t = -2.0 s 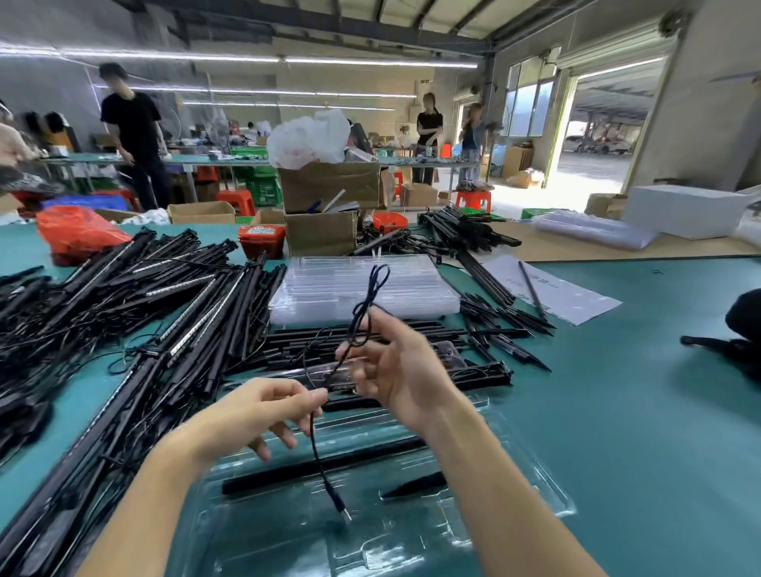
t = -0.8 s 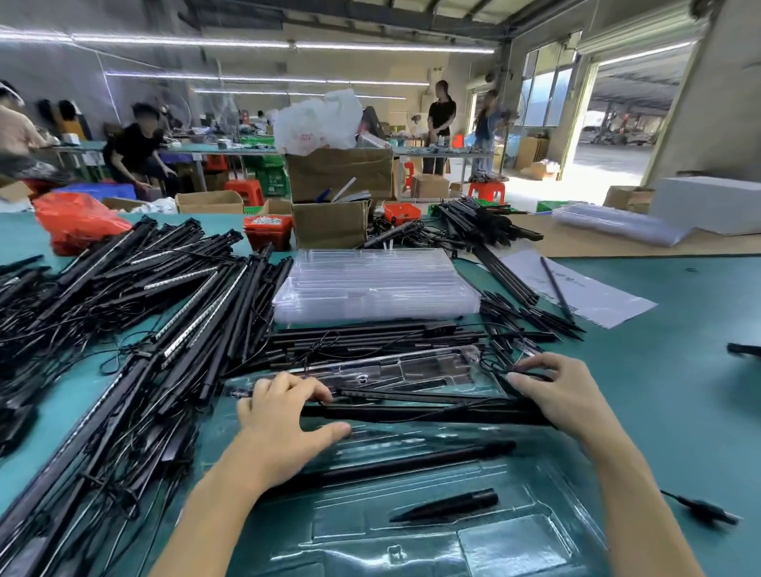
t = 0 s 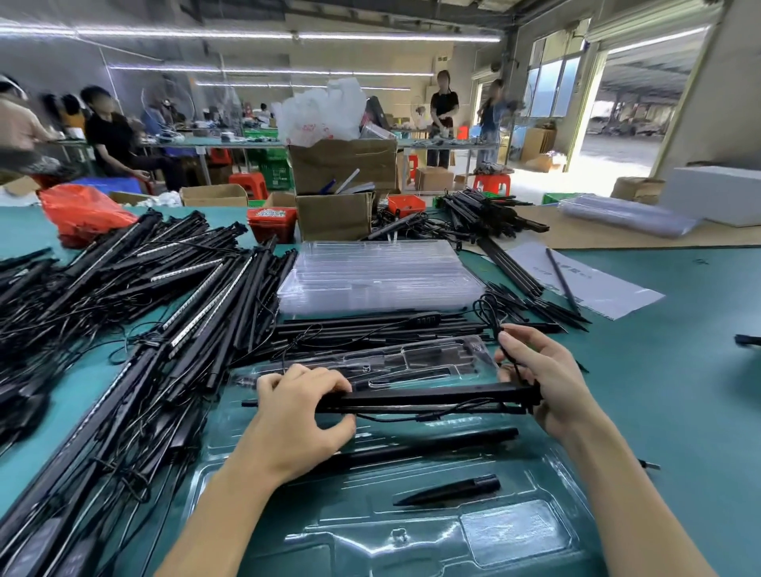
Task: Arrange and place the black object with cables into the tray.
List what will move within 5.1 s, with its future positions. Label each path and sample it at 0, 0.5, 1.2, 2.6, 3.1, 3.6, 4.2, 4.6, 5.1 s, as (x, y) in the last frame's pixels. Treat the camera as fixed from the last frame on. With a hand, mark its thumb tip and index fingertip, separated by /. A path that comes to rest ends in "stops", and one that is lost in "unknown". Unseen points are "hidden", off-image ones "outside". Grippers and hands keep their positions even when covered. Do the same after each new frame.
black LED light bars with cable and controller: (404, 400) (407, 420) (411, 395) (380, 295) (300, 235) (189, 152) (261, 111) (322, 240) (404, 388)
clear plastic clamshell tray: (386, 456) (386, 456) (386, 456) (374, 440) (369, 450) (368, 449) (370, 462) (368, 445) (371, 443)
left hand: (357, 418)/(353, 398) (396, 421)/(395, 405) (386, 398)/(407, 372) (373, 310)/(398, 318) unknown
right hand: (500, 338)/(495, 329) (503, 351)/(502, 346) (504, 383)/(515, 375) (402, 403)/(392, 367) (422, 433)/(399, 407) (424, 432)/(403, 411) (428, 441)/(401, 414) (410, 413)/(398, 378) (417, 373)/(407, 380)

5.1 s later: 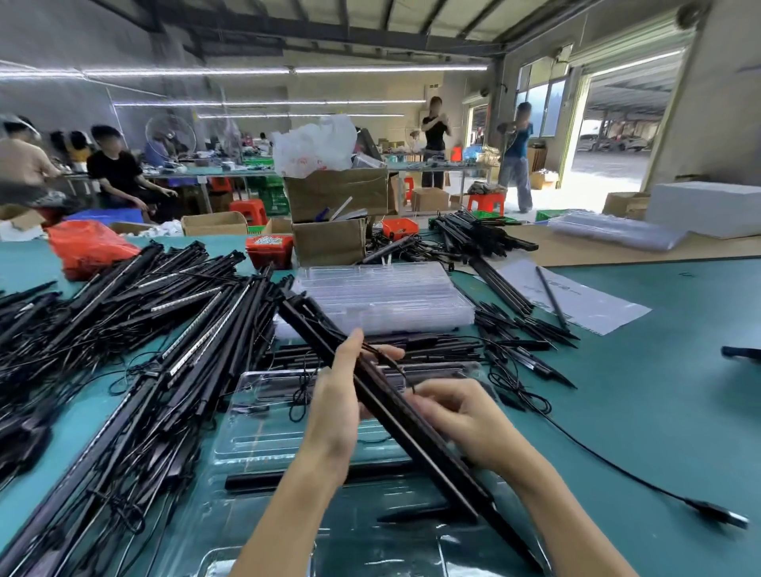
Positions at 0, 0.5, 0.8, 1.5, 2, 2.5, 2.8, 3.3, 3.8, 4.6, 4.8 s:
black LED light bars with cable and controller: (392, 410) (380, 438) (375, 443) (360, 451) (345, 422) (346, 434) (349, 451) (357, 457) (370, 479) (375, 489) (374, 488)
clear plastic clamshell tray: (363, 466) (363, 466) (363, 466) (363, 466) (363, 466) (363, 460) (363, 442) (368, 450) stops
left hand: (360, 331)/(407, 357) (306, 381)/(339, 377) (284, 375)/(336, 391) (257, 386)/(275, 400) (245, 389)/(252, 410) (226, 380)/(237, 393) (253, 409)/(245, 427) (254, 420)/(246, 427) (267, 440)/(263, 433) (307, 477)/(288, 484) (307, 456)/(293, 471)
right hand: (405, 395)/(396, 403) (396, 429)/(379, 434) (403, 418)/(400, 442) (463, 317)/(464, 286) (509, 329)/(503, 310) (452, 405)/(465, 419) (447, 396)/(465, 403) (490, 368)/(485, 361) (498, 376)/(502, 419) (492, 384)/(501, 418) (492, 387)/(500, 419)

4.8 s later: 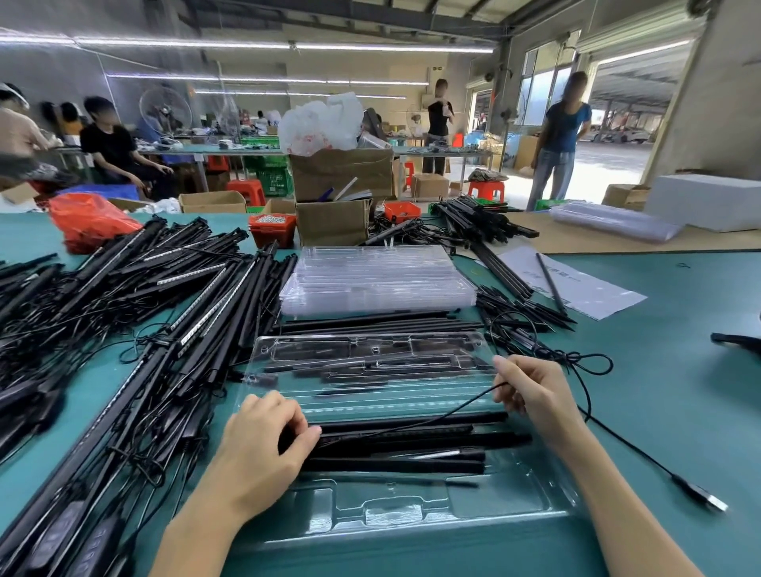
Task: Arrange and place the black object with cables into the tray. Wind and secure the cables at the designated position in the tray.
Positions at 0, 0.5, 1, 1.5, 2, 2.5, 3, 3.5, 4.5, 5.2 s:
black LED light bars with cable and controller: (380, 452) (383, 453) (383, 450) (382, 447) (377, 450) (376, 448) (373, 443) (387, 437) (371, 444) (375, 443)
left hand: (316, 421)/(304, 434) (317, 411)/(313, 362) (317, 411)/(314, 368) (315, 413)/(306, 367) (313, 410)/(304, 374) (314, 399)/(309, 387) (491, 379)/(460, 350) (442, 347)/(438, 355) (351, 320)/(342, 296) (348, 307)/(345, 301)
right hand: (495, 361)/(500, 392) (491, 361)/(499, 393) (493, 362)/(496, 393) (461, 366)/(468, 376) (555, 391)/(583, 416) (501, 324)/(520, 312) (467, 314)/(446, 269) (522, 292)/(502, 250) (539, 283)/(514, 267) (519, 294)/(509, 301)

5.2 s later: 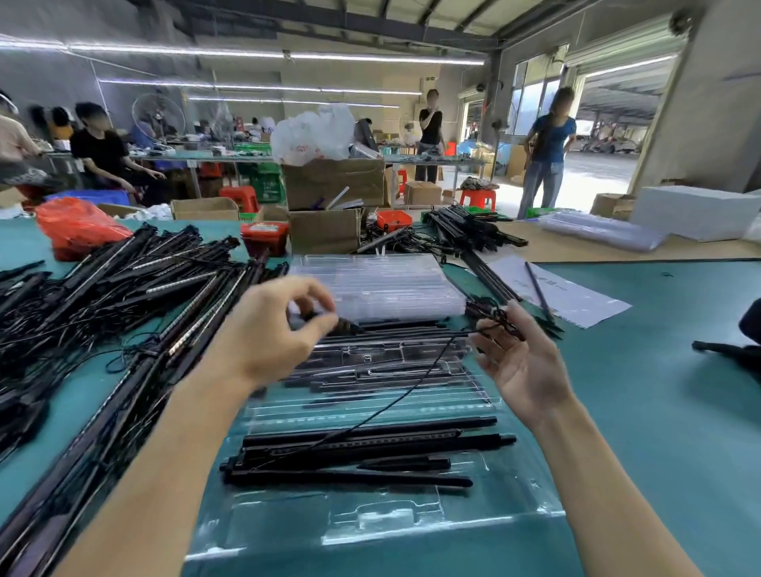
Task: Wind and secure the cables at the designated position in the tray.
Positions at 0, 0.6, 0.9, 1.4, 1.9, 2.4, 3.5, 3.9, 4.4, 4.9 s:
left hand: (336, 319)/(334, 313) (368, 479)/(364, 464) (380, 499)/(374, 491) (397, 506)/(378, 506) (400, 505)/(405, 472) (420, 517)/(420, 457) (398, 412)/(401, 408) (380, 398)/(383, 401) (390, 407)/(397, 407) (407, 438)/(391, 425)
right hand: (504, 306)/(494, 312) (466, 368)/(478, 364) (469, 368)/(478, 363) (488, 375)/(481, 363) (492, 371)/(485, 364) (454, 384)/(448, 369) (426, 394)/(422, 394) (424, 393)/(431, 373) (418, 398)/(429, 394) (430, 407)/(444, 403)

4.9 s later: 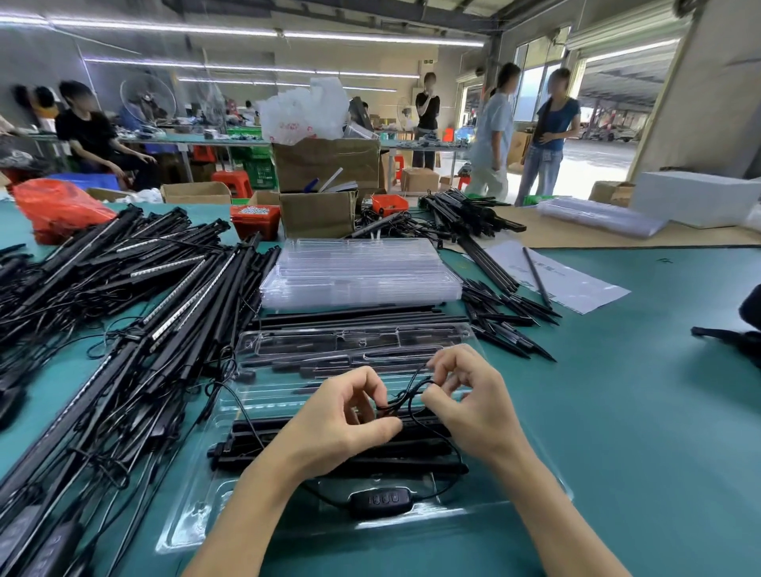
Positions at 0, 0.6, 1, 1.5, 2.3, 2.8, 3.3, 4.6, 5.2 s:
black LED light bars with cable and controller: (357, 453) (355, 448) (355, 447) (368, 448) (376, 452) (357, 438) (360, 426) stops
left hand: (399, 425)/(383, 411) (388, 390)/(373, 392) (390, 407)/(376, 404) (407, 409)/(399, 384) (405, 408)/(415, 364) (334, 405)/(315, 361) (335, 403)/(317, 359) (368, 424)/(317, 360) (378, 419)/(314, 355)
right hand: (424, 392)/(438, 389) (428, 385)/(433, 377) (435, 391)/(437, 387) (413, 387)/(422, 389) (401, 374)/(414, 382) (498, 339)/(472, 341) (473, 366)/(460, 356) (464, 452)/(462, 448) (455, 448)/(454, 441)

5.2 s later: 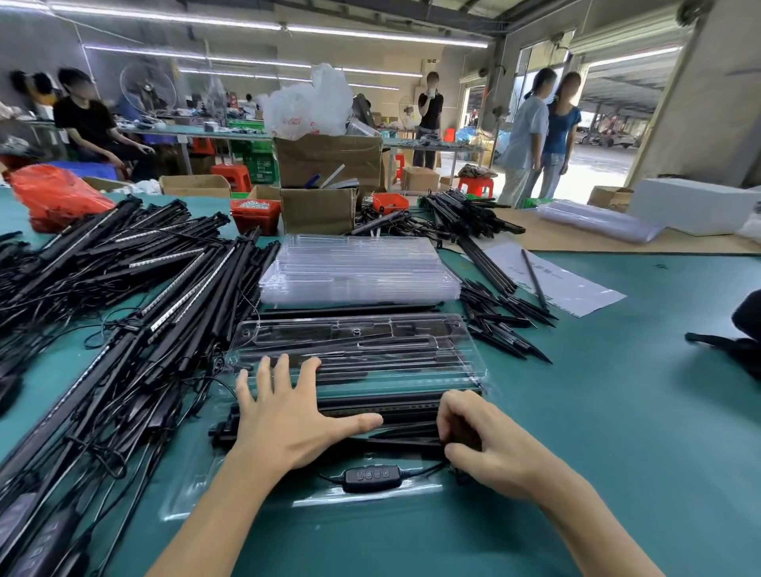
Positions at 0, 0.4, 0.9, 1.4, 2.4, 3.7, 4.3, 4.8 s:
left hand: (376, 414)/(313, 350) (378, 411)/(331, 352) (377, 418)/(333, 355) (375, 419)/(332, 354) (374, 421)/(333, 359) (368, 402)/(334, 358) (279, 338)/(248, 332) (253, 324)/(225, 319)
right hand: (451, 445)/(450, 439) (448, 442)/(440, 431) (444, 443)/(418, 415) (440, 443)/(474, 450) (446, 490)/(478, 455) (439, 465)/(478, 446) (442, 469)/(485, 445) (444, 471)/(488, 443)

